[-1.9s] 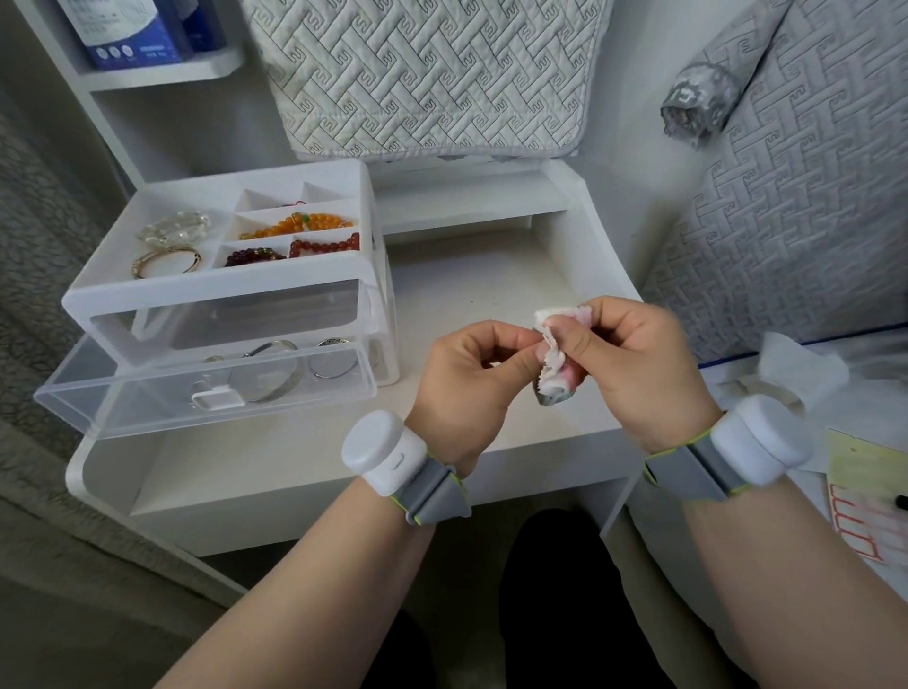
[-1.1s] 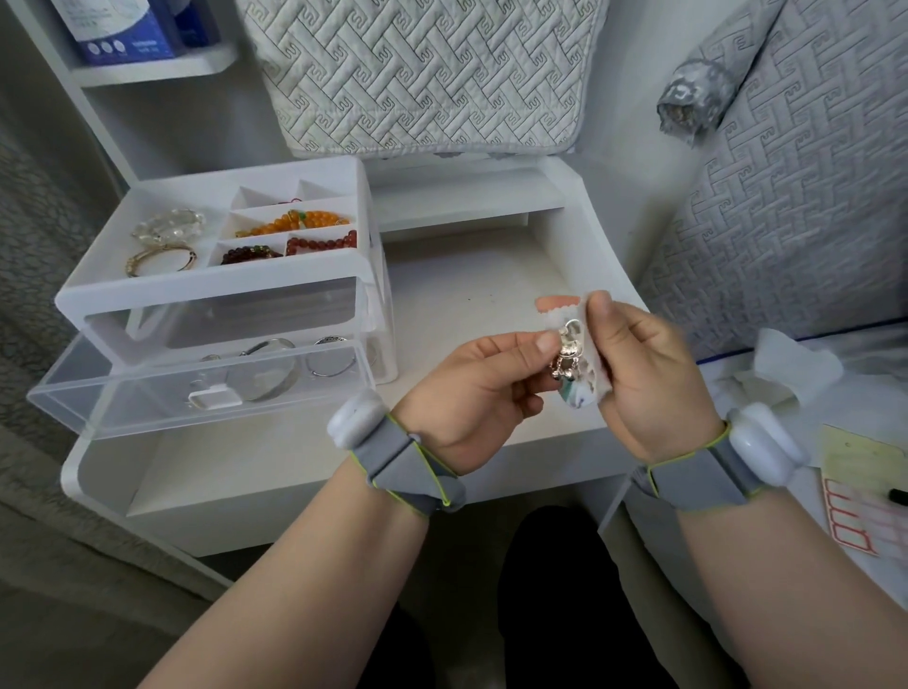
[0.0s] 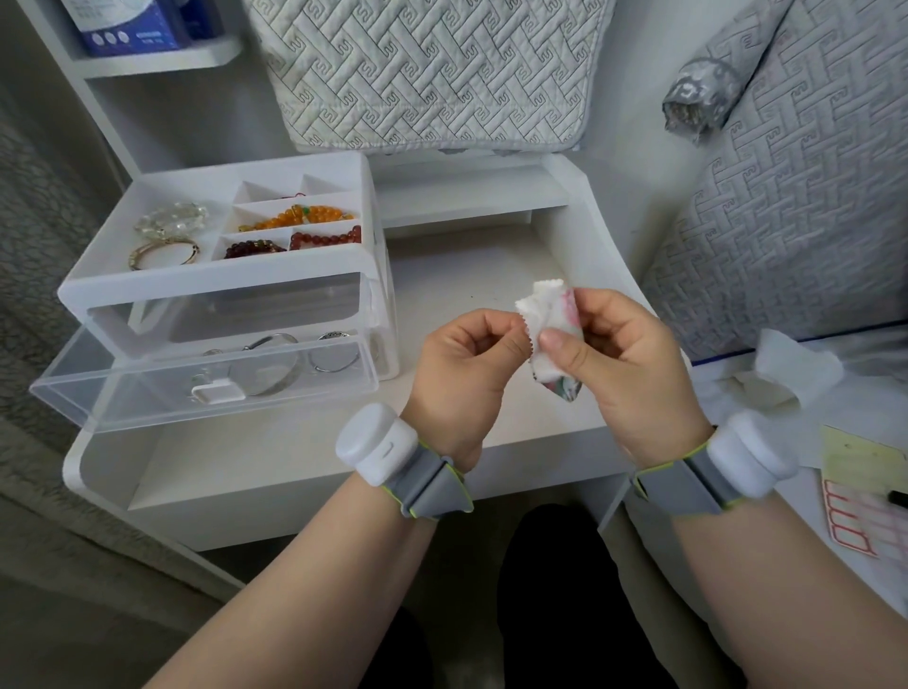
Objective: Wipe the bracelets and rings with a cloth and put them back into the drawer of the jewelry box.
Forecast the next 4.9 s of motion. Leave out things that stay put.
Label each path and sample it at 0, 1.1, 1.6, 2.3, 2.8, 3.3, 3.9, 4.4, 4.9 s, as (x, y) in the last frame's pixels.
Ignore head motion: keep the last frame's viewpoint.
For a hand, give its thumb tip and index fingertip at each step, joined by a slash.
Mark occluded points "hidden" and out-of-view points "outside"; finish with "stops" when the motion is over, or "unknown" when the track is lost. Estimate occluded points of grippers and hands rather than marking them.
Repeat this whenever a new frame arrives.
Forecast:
white floral cloth: (552, 335) (569, 344) (566, 321) (554, 354) (545, 354) (547, 343) (552, 341) (554, 324) (546, 348)
silver ring with bell charms: hidden (543, 344) (536, 333) (545, 342) (539, 349) (548, 375) (544, 371) (522, 317) (536, 318)
left hand: (531, 326)/(538, 335) (542, 340)/(540, 347) (524, 331)/(527, 339) (532, 339)/(536, 349) (531, 343)/(534, 356) (545, 349)/(546, 360) (535, 349)/(537, 359) (508, 312)/(511, 320) (530, 318)/(531, 320)
right hand: (537, 333)/(542, 300) (567, 301)/(544, 346) (578, 300)/(558, 341) (554, 311)/(538, 331) (543, 317)/(531, 337) (538, 324)/(535, 348) (539, 315)/(542, 351) (577, 319)/(536, 312) (538, 334)/(520, 323)

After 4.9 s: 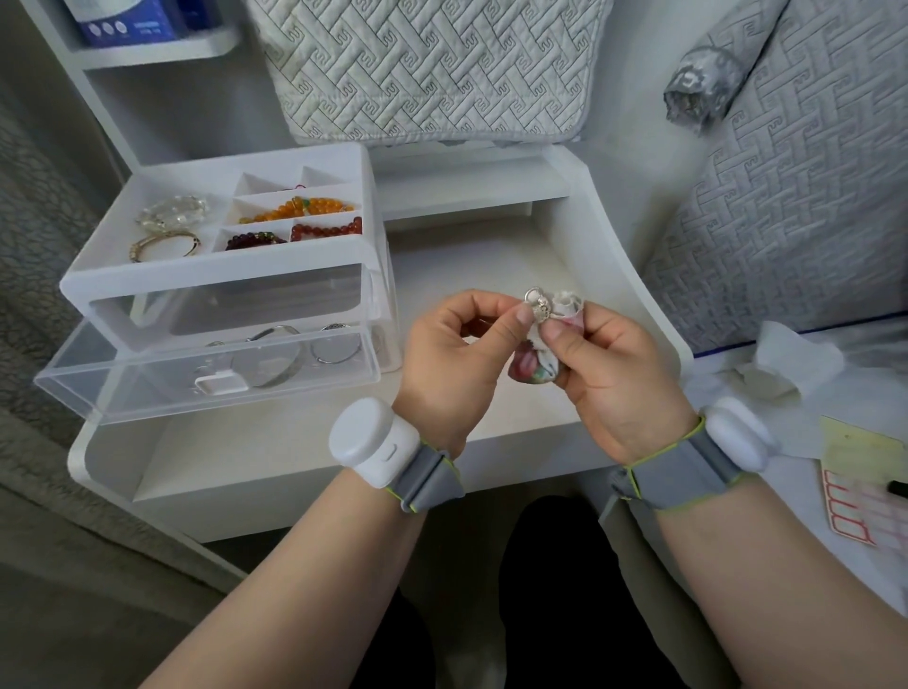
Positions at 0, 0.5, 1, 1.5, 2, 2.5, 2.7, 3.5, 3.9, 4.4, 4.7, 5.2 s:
white floral cloth: (548, 338) (557, 356) (549, 332) (553, 340) (550, 353) (545, 374) (546, 342) (525, 339) (539, 349) (540, 352) (583, 295) (579, 292)
silver ring with bell charms: (538, 307) (538, 311) (535, 299) (538, 298) (539, 296) (528, 294) (545, 298) (536, 289) (540, 300) (533, 300) (530, 305) (527, 316)
left hand: (532, 307)/(533, 309) (527, 303)/(527, 309) (521, 294)/(524, 303) (523, 302)/(528, 308) (519, 299)/(525, 313) (512, 284)/(515, 298) (528, 293)/(535, 308) (522, 295)/(531, 307) (527, 301)/(535, 312) (518, 297)/(525, 309) stops
right hand: (539, 324)/(522, 313) (571, 301)/(535, 310) (570, 302)/(507, 291) (527, 312)/(520, 330) (529, 328)/(513, 334) (548, 330)/(532, 370) (543, 338)/(534, 323) (532, 326)/(517, 307) (521, 329)/(509, 316) (515, 336)/(508, 354) (610, 249)/(541, 266) (584, 264)/(545, 266)

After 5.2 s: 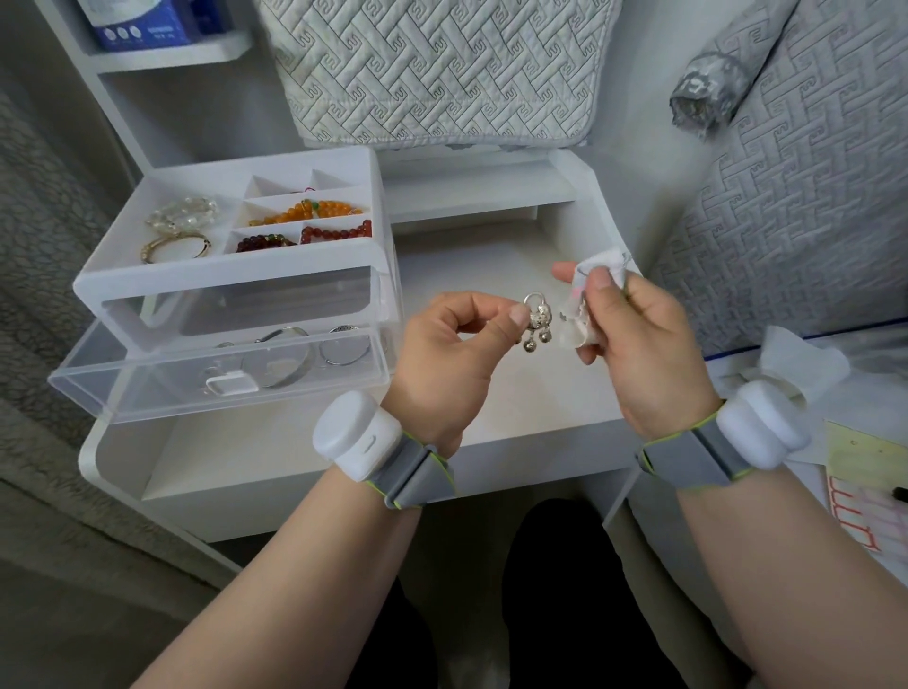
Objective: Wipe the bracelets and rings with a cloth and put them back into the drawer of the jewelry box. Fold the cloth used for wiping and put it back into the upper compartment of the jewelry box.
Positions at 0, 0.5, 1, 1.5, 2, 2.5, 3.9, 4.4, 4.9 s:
white floral cloth: (587, 296) (548, 299) (482, 297) (510, 299) (347, 321) (335, 333) (393, 350) (401, 312) (399, 303)
silver ring with bell charms: (536, 320) (499, 322) (424, 338) (424, 287) outside outside outside stops
clear plastic drawer with white handle: (227, 357) (227, 357) (227, 357) (227, 357) (227, 357) (227, 357) (233, 361) (249, 332) (261, 318)
left hand: (533, 304)/(534, 312) (501, 306)/(506, 315) (452, 303)/(454, 310) (442, 271)/(446, 272) (184, 253)/(183, 253) (148, 330)/(140, 335) (99, 371)/(46, 349) (113, 344)/(79, 331) (155, 335)/(97, 291)
right hand: (593, 268)/(553, 270) (543, 258)/(516, 260) (463, 273)/(448, 256) (474, 276)/(472, 286) (315, 322)/(287, 299) (299, 332)/(300, 319) (361, 343)/(379, 328) (372, 305)/(382, 287) (375, 298)/(374, 262)

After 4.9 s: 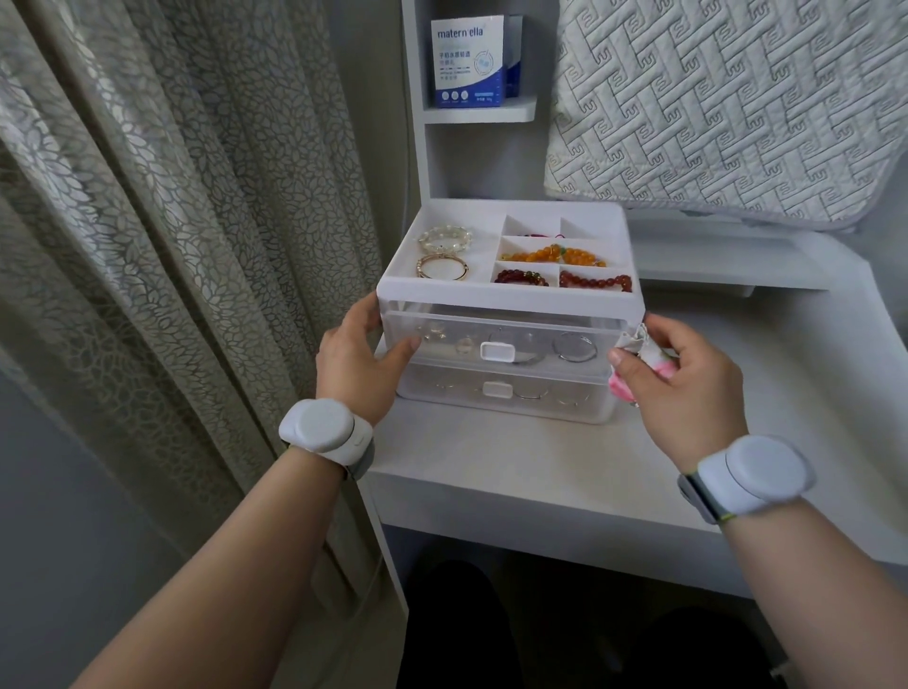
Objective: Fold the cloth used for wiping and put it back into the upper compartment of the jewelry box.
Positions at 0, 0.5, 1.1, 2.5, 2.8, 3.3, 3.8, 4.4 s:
white floral cloth: (643, 361) (640, 347) (642, 352) (771, 413) (797, 406) (808, 376) (811, 369) (790, 303)
left hand: (416, 335)/(384, 290) (417, 317)/(388, 307) (422, 321)/(378, 288) (737, 386)/(766, 358) (778, 380)/(776, 392) (792, 397)/(812, 377) (775, 342)/(800, 349) (762, 295)/(773, 293)
right hand: (619, 351)/(625, 316) (615, 336)/(631, 328) (612, 342)/(630, 326) (791, 393)/(789, 397) (833, 362)/(828, 367) (828, 367)/(815, 357) (817, 366)/(824, 347) (803, 296)/(807, 288)

